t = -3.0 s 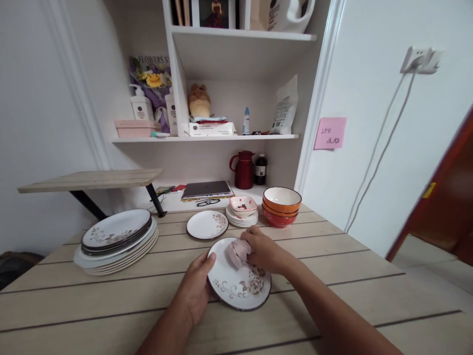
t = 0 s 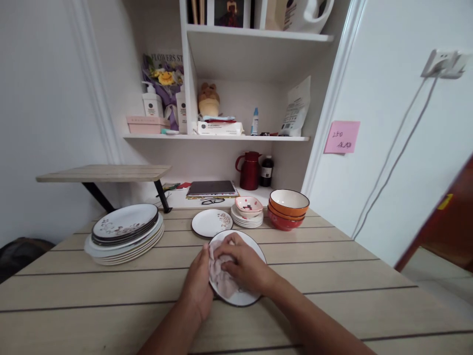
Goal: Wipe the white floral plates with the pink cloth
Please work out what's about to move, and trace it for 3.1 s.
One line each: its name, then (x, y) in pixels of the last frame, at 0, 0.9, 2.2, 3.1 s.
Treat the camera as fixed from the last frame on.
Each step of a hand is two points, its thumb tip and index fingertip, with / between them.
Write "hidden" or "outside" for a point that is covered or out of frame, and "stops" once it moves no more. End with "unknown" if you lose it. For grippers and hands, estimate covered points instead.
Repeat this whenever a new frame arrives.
pink cloth: (222, 270) (222, 239) (223, 268) (225, 244)
left hand: (214, 244)/(222, 242) (203, 240)/(225, 237) (213, 240)/(228, 244) (225, 252)/(218, 237)
right hand: (227, 267)/(212, 258) (227, 262)/(219, 250) (235, 286)/(229, 274) (236, 253)/(228, 230)

